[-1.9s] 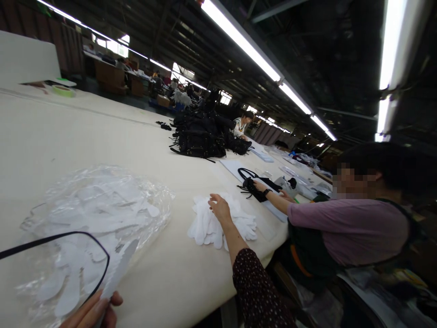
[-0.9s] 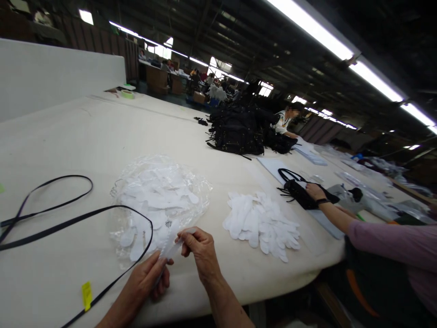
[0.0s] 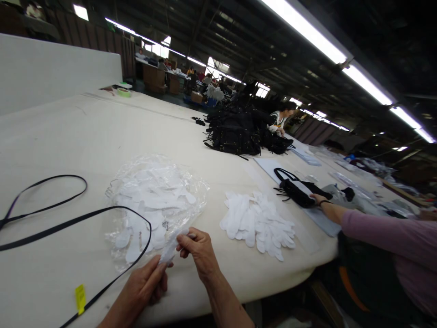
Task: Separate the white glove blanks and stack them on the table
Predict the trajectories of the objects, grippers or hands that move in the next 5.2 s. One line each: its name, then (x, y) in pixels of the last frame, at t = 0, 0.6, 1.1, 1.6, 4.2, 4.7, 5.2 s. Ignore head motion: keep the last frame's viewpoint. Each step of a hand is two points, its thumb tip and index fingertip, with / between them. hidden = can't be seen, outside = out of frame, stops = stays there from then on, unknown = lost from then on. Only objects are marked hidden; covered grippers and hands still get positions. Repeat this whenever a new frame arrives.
right hand: (178, 235)/(179, 241) (176, 234)/(176, 236) (176, 246)/(176, 233) (177, 233)/(177, 234) (244, 202)/(246, 200) (220, 228)/(221, 219) (202, 228)/(200, 222)

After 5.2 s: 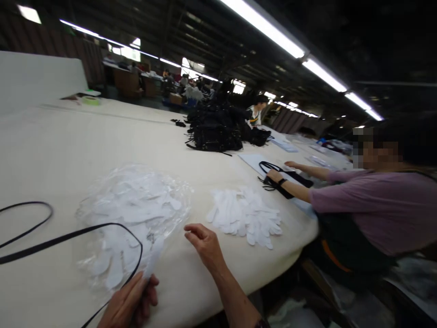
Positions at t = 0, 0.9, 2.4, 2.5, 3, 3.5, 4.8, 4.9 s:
thin stack of white glove blanks: (151, 262) (144, 270) (155, 273) (156, 273) (215, 198) hidden hidden hidden
left hand: (145, 273)/(152, 285) (138, 272)/(147, 288) (147, 286)/(151, 317) (149, 285)/(152, 322) (122, 273)/(128, 248) (109, 243)/(121, 232) (134, 219)/(141, 210) (131, 216)/(138, 205)
right hand: (186, 233)/(184, 227) (153, 254)/(151, 250) (146, 281)/(134, 279) (142, 288)/(133, 285) (209, 201)/(212, 202) (172, 199)/(169, 197) (149, 193)/(149, 189) (145, 201)/(144, 197)

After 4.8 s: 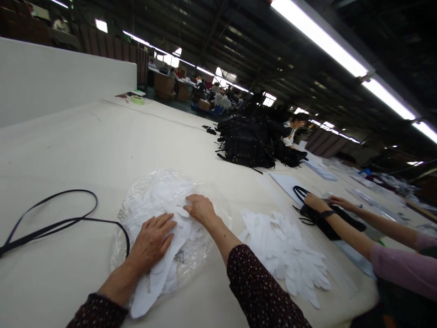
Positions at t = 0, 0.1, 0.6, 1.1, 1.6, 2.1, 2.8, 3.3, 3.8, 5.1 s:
left hand: (170, 233)/(177, 224) (168, 229)/(175, 218) (166, 228)/(170, 224) (166, 227)/(170, 224) (166, 227)/(170, 224) (166, 227)/(170, 224) (165, 227)/(170, 223) (165, 227)/(170, 224) (165, 227)/(170, 223) (147, 194)/(153, 186)
right hand: (186, 206)/(185, 200) (181, 214)/(180, 208) (184, 208)/(186, 199) (187, 211)/(187, 197) (193, 203)/(189, 202) (182, 221)/(184, 201) (185, 211)/(184, 202) (183, 208)/(186, 197) (177, 206)/(181, 205) (173, 206)/(171, 195)

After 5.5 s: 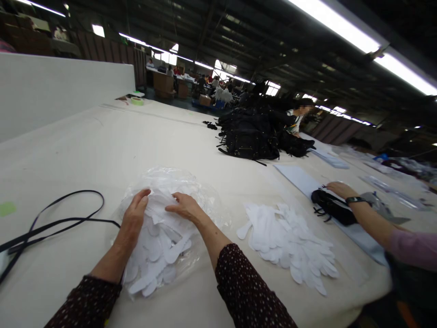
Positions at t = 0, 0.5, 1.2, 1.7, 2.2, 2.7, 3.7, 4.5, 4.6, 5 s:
thick bunch of white glove blanks: (158, 209) (160, 209) (162, 205) (158, 209) (163, 221) (166, 219) (162, 225) (159, 224) (162, 227) (169, 221)
left hand: (147, 196)/(150, 189) (140, 195)/(145, 190) (163, 195)/(170, 194) (155, 197)/(159, 196) (153, 201)/(158, 199) (150, 202)/(150, 197) (147, 203)/(149, 201) (158, 205)/(158, 201) (157, 205)/(156, 202) (158, 205)/(160, 200)
right hand: (167, 209)/(170, 197) (172, 207)/(172, 202) (167, 201)/(163, 202) (159, 214)/(157, 199) (184, 201)/(176, 198) (194, 206)/(191, 202) (172, 226)/(174, 215) (158, 226)/(154, 216) (169, 215)/(167, 206) (191, 209)/(186, 203)

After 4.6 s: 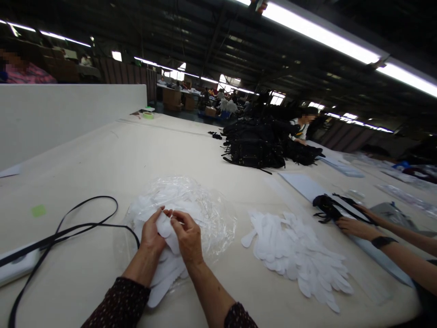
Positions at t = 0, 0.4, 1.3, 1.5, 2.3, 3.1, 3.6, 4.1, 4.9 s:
thick bunch of white glove blanks: (169, 231) (175, 226) (171, 230) (173, 230) (173, 236) (176, 246) (180, 238) (179, 240) (174, 244)
left hand: (164, 211)/(163, 208) (166, 211)/(167, 206) (164, 212)/(166, 207) (167, 215)/(170, 210) (171, 217)/(173, 210) (185, 225)/(187, 226) (189, 232)/(193, 232) (186, 227)/(192, 232) (186, 230)/(187, 232)
right hand: (175, 219)/(174, 212) (196, 215)/(191, 210) (177, 248)/(173, 236) (175, 241)/(166, 238) (185, 227)/(181, 225) (180, 219)/(183, 222) (174, 213)/(171, 212) (172, 212)/(171, 212) (173, 209)/(169, 209)

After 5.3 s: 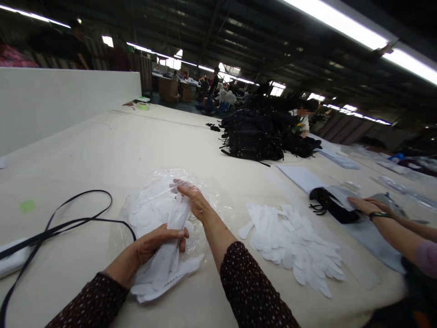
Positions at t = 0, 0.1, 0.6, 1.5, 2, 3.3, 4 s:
thick bunch of white glove blanks: (171, 238) (171, 237) (170, 236) (165, 239) (165, 237) (167, 245) (163, 224)
left hand: (185, 233)/(189, 236) (184, 230)/(189, 231) (182, 227)/(187, 224) (181, 225)/(184, 226) (178, 221)/(180, 224) (183, 236)/(185, 241) (177, 209)/(177, 218)
right hand: (179, 185)/(175, 180) (181, 182)/(174, 184) (178, 187)/(172, 190) (172, 203)/(165, 198) (181, 214)/(179, 205) (164, 218)/(159, 216) (190, 210)/(186, 206)

